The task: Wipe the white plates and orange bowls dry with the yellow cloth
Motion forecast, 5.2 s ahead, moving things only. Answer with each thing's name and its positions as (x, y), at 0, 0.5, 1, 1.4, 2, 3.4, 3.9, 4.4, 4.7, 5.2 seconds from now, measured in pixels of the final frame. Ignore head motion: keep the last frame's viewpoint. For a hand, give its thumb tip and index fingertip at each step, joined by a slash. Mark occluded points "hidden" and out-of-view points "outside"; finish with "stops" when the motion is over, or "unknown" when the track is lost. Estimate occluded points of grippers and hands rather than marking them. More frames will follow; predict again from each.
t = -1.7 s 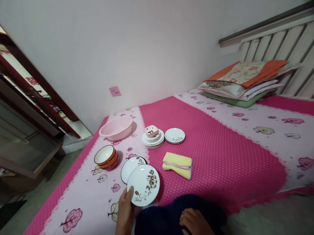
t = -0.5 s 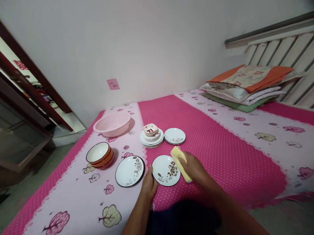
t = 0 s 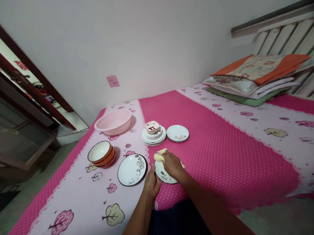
white plate with brown flowers: (168, 170) (168, 168) (169, 168) (169, 171) (169, 170) (170, 173) (173, 184) (171, 183) (169, 178) (168, 174)
yellow cloth: (161, 155) (161, 171) (182, 155) (166, 158) (192, 174) (198, 181) (190, 170) (176, 165) (181, 169) (185, 184)
left hand: (156, 162)/(160, 160) (157, 163)/(162, 161) (156, 163)/(160, 161) (159, 163)/(161, 161) (158, 161)/(162, 163) (160, 163)/(163, 163) (165, 167)/(168, 167) (162, 167)/(165, 165) (160, 165)/(162, 164) (160, 166)/(161, 165)
right hand: (164, 159)/(161, 157) (167, 174)/(161, 174) (183, 160)/(179, 159) (163, 164)/(157, 160) (179, 175)/(176, 176) (197, 176)/(195, 171) (187, 162)/(186, 163) (167, 161)/(167, 161) (176, 164)/(175, 160) (181, 176)/(180, 172)

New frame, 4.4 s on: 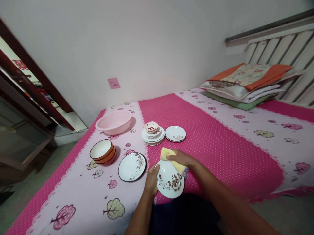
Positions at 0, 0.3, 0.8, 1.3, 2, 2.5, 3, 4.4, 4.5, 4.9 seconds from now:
white plate with brown flowers: (169, 179) (167, 174) (167, 171) (167, 177) (168, 171) (179, 177) (172, 195) (173, 189) (173, 189) (174, 206)
yellow cloth: (174, 161) (179, 165) (182, 179) (189, 179) (183, 177) (184, 210) (185, 180) (176, 231) (175, 232) (178, 179)
left hand: (161, 164)/(164, 163) (158, 162)/(161, 162) (159, 163)/(160, 163) (158, 164)/(156, 162) (159, 166)/(167, 165) (157, 178)/(168, 175) (149, 183)/(166, 175) unknown
right hand: (165, 158)/(165, 158) (173, 161)/(173, 157) (178, 172)/(177, 169) (181, 174)/(179, 170) (187, 185)/(183, 169) (182, 222)/(167, 202) (189, 181)/(181, 164) outside/(156, 233) outside/(154, 230) (174, 188)/(164, 168)

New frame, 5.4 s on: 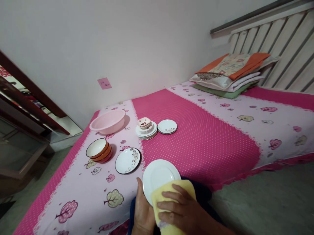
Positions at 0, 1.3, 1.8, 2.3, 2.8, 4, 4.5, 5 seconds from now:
white plate with brown flowers: (161, 181) (162, 184) (159, 179) (169, 173) (168, 172) (171, 189) (161, 189) (165, 189)
yellow cloth: (173, 205) (171, 177) (167, 206) (188, 175) (185, 189) (166, 189) (196, 173) (188, 210)
left hand: (141, 177)/(160, 174) (146, 179)/(159, 170) (144, 177)/(161, 176) (156, 179)/(164, 174) (166, 183)/(166, 176) (150, 181)/(159, 179) (144, 180)/(152, 174) (147, 184)/(153, 175)
right hand: (169, 224)/(160, 216) (170, 186)/(162, 170) (165, 226)/(153, 214) (182, 175)/(181, 165) (178, 172)/(176, 168) (162, 201)/(152, 186) (194, 177)/(185, 173) (183, 176)/(174, 180)

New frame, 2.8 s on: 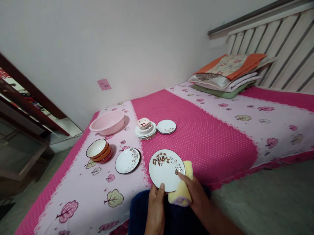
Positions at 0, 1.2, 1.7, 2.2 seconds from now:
white plate with brown flowers: (167, 170) (170, 188) (160, 187) (164, 188)
yellow cloth: (184, 187) (165, 188) (195, 172) (187, 207)
left hand: (165, 182)/(165, 175) (149, 180)/(158, 178) (143, 179)/(151, 173) (146, 183)/(152, 174)
right hand: (177, 171)/(175, 167) (161, 199)/(151, 185) (193, 175)/(184, 171) (182, 174)/(173, 179)

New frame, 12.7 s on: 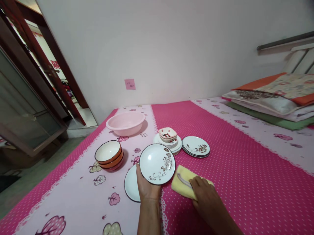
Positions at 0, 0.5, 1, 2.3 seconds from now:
yellow cloth: (189, 183) (188, 177) (192, 164) (188, 175)
white dark-rimmed plate with floral pattern: (157, 164) (156, 164) (161, 163) (169, 171)
left hand: (139, 162)/(146, 155) (139, 162)/(146, 154) (144, 159)/(152, 153) (154, 161)/(163, 157)
right hand: (198, 194)/(189, 184) (192, 184)/(187, 177) (191, 153)/(190, 152) (192, 181)/(184, 182)

